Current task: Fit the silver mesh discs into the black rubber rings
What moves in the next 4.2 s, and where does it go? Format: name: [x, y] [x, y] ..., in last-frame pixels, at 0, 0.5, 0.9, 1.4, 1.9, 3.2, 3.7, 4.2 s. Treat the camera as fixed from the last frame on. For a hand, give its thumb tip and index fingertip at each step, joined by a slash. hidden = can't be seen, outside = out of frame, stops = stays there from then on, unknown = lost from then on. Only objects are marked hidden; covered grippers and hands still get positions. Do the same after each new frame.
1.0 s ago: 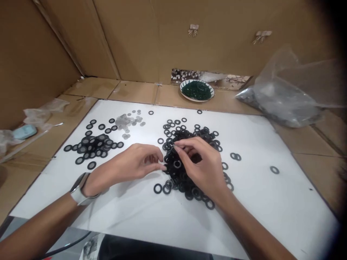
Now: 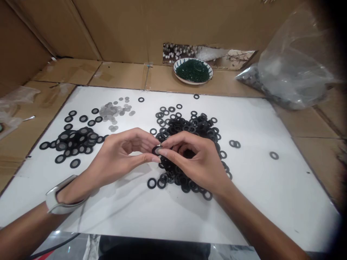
left hand: [161, 160]/[157, 145] [160, 153]/[156, 145] [162, 154]/[154, 148] [158, 152]/[137, 154] [155, 153]/[126, 155] [157, 149]/[128, 155] [159, 156]/[158, 144] [158, 149]/[157, 150]
right hand: [158, 151]/[161, 148] [161, 149]/[158, 147] [158, 155]/[163, 153] [160, 155]/[166, 156] [161, 158]/[167, 158] [158, 152]/[165, 154] [166, 150]/[163, 153] [166, 151]/[169, 151]

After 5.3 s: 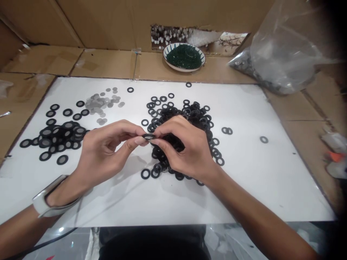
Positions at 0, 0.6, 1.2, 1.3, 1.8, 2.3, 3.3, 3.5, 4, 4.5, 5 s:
left hand: [145, 138]/[147, 137] [144, 146]/[147, 141] [144, 147]/[145, 145] [143, 145]/[144, 144] [142, 141]/[143, 143] [143, 144]/[146, 145] [149, 139]/[149, 137] [148, 138]/[146, 137] [148, 139]/[143, 139] [150, 143]/[143, 139] [149, 142]/[145, 145]
right hand: [153, 139]/[155, 141] [153, 141]/[153, 143] [155, 140]/[154, 144] [156, 139]/[154, 144] [155, 139]/[154, 144] [154, 143]/[153, 145] [154, 140]/[157, 143] [156, 138]/[159, 142] [149, 144]/[155, 146] [146, 148]/[154, 146] [147, 142]/[155, 144]

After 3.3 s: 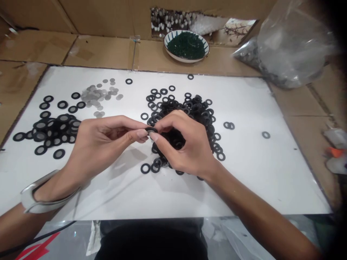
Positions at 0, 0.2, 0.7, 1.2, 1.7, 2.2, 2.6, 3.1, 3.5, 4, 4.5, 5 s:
left hand: [149, 133]/[148, 131] [148, 132]/[145, 131] [148, 133]/[142, 133] [150, 137]/[142, 133] [149, 136]/[145, 139] [148, 137]/[144, 139] [148, 138]/[145, 141] [147, 136]/[144, 138] [145, 136]/[144, 135] [148, 133]/[145, 133] [143, 132]/[148, 135] [145, 132]/[151, 139]
right hand: [154, 134]/[158, 137] [156, 131]/[159, 135] [149, 138]/[156, 140] [146, 142]/[154, 140] [147, 135]/[155, 137] [156, 133]/[157, 139] [157, 132]/[157, 138] [154, 133]/[156, 137] [154, 138]/[156, 141] [153, 134]/[156, 138] [149, 139]/[152, 133] [149, 136]/[155, 135]

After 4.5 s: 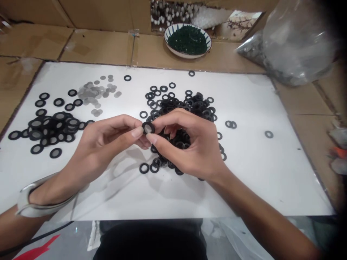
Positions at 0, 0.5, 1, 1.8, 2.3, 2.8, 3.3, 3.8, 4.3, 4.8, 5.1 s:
black rubber ring: [148, 129] [147, 128] [146, 129] [150, 139] [151, 140] [151, 140] [151, 140] [150, 144] [149, 146] [151, 150] [150, 149]
silver mesh disc: [148, 129] [147, 128] [146, 129] [150, 139] [151, 140] [151, 140] [151, 140] [150, 144] [149, 146] [151, 150] [150, 149]
left hand: [141, 131]/[146, 134] [143, 132]/[149, 139] [136, 132]/[147, 124] [142, 145]/[152, 135] [143, 145]/[152, 136] [144, 145]/[154, 136] [151, 149]/[151, 134] [152, 152]/[156, 138] [151, 155]/[151, 138] [149, 159]/[156, 141] [150, 159]/[156, 142]
right hand: [147, 139]/[150, 132] [147, 136]/[153, 134] [154, 129]/[153, 133] [159, 135]/[155, 143] [160, 135]/[155, 145] [159, 137]/[154, 146] [157, 138]/[155, 146] [158, 141]/[156, 143] [158, 143]/[154, 146] [158, 147]/[156, 150] [154, 147]/[157, 148]

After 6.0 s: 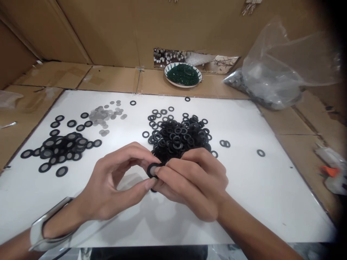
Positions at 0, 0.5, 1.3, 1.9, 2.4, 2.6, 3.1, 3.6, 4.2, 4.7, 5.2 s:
black rubber ring: [153, 170] [153, 168] [152, 168] [153, 169] [153, 169] [153, 168] [155, 165] [153, 158] [152, 159] [151, 158] [151, 156]
silver mesh disc: [153, 170] [153, 168] [152, 168] [153, 169] [153, 169] [153, 168] [155, 165] [153, 160] [151, 161] [150, 160] [151, 156]
left hand: [151, 181]/[158, 163] [150, 178]/[156, 162] [151, 178]/[158, 162] [151, 176]/[157, 163] [151, 176]/[157, 163] [150, 176]/[158, 163] [151, 173]/[157, 161] [144, 159]/[148, 161] [141, 162]/[145, 164] [143, 159]/[147, 163] [144, 156]/[144, 162]
right hand: [158, 167]/[157, 171] [156, 167]/[157, 170] [157, 166]/[156, 169] [155, 168]/[157, 171] [151, 171]/[155, 174] [151, 171]/[156, 172] [161, 161]/[157, 166] [155, 163]/[157, 162] [153, 162]/[156, 165] [153, 160]/[156, 165] [146, 165]/[155, 161]

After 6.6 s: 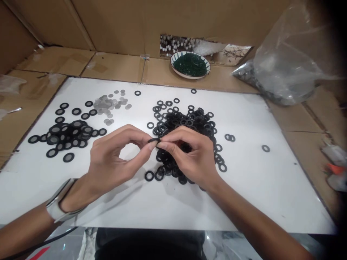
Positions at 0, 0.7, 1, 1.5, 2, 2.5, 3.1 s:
black rubber ring: [155, 142] [154, 139] [153, 145] [152, 147] [153, 149] [153, 149] [156, 153]
silver mesh disc: [155, 143] [154, 139] [153, 145] [152, 147] [153, 149] [153, 149] [156, 153]
left hand: [151, 146]/[152, 147] [151, 142]/[158, 125] [151, 151]/[155, 135] [151, 151]/[154, 141] [152, 152]/[157, 144] [150, 152]/[157, 143] [151, 158]/[159, 145]
right hand: [159, 142]/[159, 146] [157, 141]/[158, 144] [156, 146]/[156, 147] [154, 142]/[156, 148] [152, 144]/[155, 148] [155, 146]/[155, 151] [147, 163]/[158, 154]

